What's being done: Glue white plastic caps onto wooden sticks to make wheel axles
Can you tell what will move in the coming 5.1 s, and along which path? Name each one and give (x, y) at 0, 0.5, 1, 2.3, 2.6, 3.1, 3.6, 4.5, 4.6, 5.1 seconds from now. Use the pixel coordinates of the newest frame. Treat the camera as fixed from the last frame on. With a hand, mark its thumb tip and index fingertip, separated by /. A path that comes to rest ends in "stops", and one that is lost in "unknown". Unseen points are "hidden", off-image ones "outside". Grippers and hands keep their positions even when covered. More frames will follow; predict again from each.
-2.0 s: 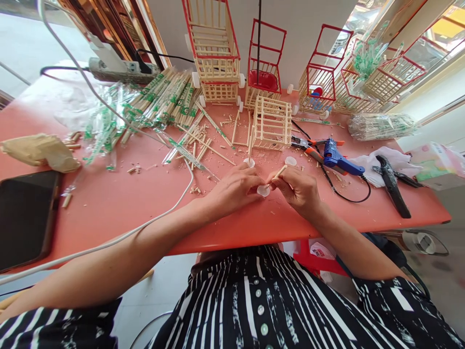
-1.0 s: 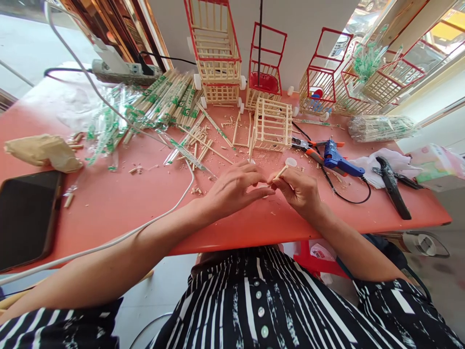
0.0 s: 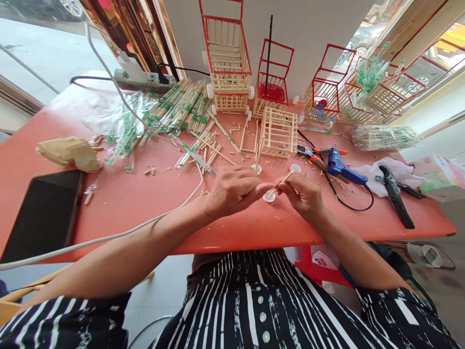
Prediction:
left hand: (273, 183)/(248, 198) (270, 181)/(248, 197) (271, 177)/(278, 170) (276, 187)/(295, 185) (277, 188)/(292, 185) (275, 186)/(295, 172) stops

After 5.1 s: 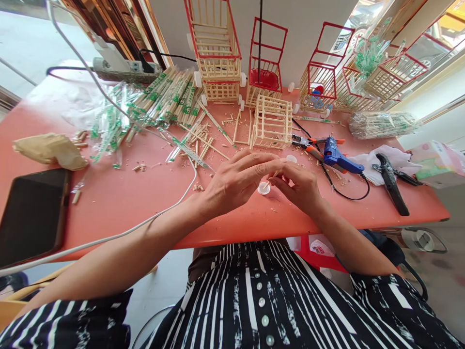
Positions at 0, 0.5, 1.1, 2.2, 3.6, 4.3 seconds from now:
wooden axle stick: (270, 178) (277, 173) (279, 170) (277, 170) (265, 159) (266, 162)
white plastic cap: (264, 188) (264, 188) (264, 185) (263, 185) (256, 176) (257, 175)
left hand: (264, 173)/(291, 162) (260, 196)/(260, 185) (262, 188)/(261, 185) (264, 188)/(259, 187) (253, 176)/(251, 181) (257, 178)/(251, 182)
right hand: (268, 177)/(272, 183) (268, 181)/(273, 185) (268, 182)/(275, 184) (265, 181)/(270, 182) (257, 169)/(267, 175) (258, 170)/(260, 174)

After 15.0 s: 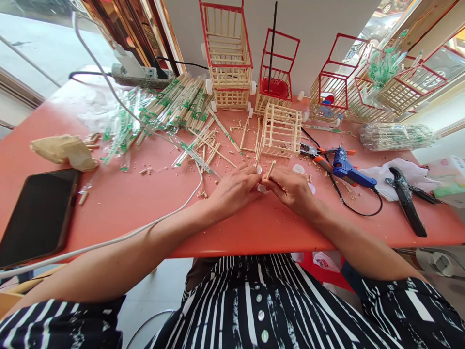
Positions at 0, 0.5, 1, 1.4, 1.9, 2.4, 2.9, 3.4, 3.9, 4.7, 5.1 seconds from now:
wooden axle stick: (270, 172) (270, 170) (270, 170) (270, 170) (270, 170) (270, 170) (269, 170) (270, 169) (272, 171) (282, 167) (298, 168)
white plastic cap: (262, 187) (261, 188) (262, 188) (262, 188) (262, 188) (262, 188) (262, 189) (262, 188) (262, 188) (266, 183) (272, 180)
left hand: (264, 190)/(258, 190) (264, 191)/(258, 190) (264, 190)/(258, 191) (263, 191)/(258, 190) (264, 191)/(258, 191) (264, 191)/(258, 191) (263, 190)/(257, 191) (264, 190)/(258, 190) (265, 189)/(259, 192) (259, 189)/(266, 181) (274, 187)/(273, 175)
right hand: (263, 183)/(266, 190) (263, 182)/(266, 189) (263, 182)/(266, 189) (263, 182)/(266, 189) (263, 183)/(266, 189) (263, 183)/(266, 188) (263, 182)/(266, 188) (263, 182)/(266, 188) (263, 183)/(265, 189) (271, 176)/(273, 185) (281, 174)/(277, 182)

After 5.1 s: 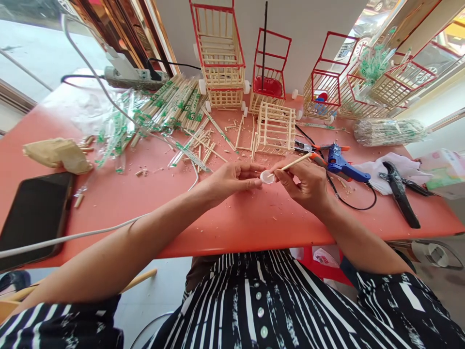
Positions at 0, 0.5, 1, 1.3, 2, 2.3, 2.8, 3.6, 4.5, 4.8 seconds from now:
wooden axle stick: (292, 164) (282, 168) (282, 165) (279, 165) (270, 170) stops
white plastic cap: (267, 177) (264, 180) (265, 182) (263, 184) (258, 186) stops
left hand: (269, 183)/(269, 172) (269, 181)/(270, 179) (271, 183)/(270, 181) (262, 184)/(262, 174) (256, 189)/(256, 191) stops
right hand: (275, 171)/(272, 178) (268, 177)/(267, 182) (269, 175)/(272, 185) (267, 176)/(268, 185) (260, 182)/(264, 189) (259, 182)/(264, 190) (259, 182)/(266, 191) (261, 181)/(262, 188) stops

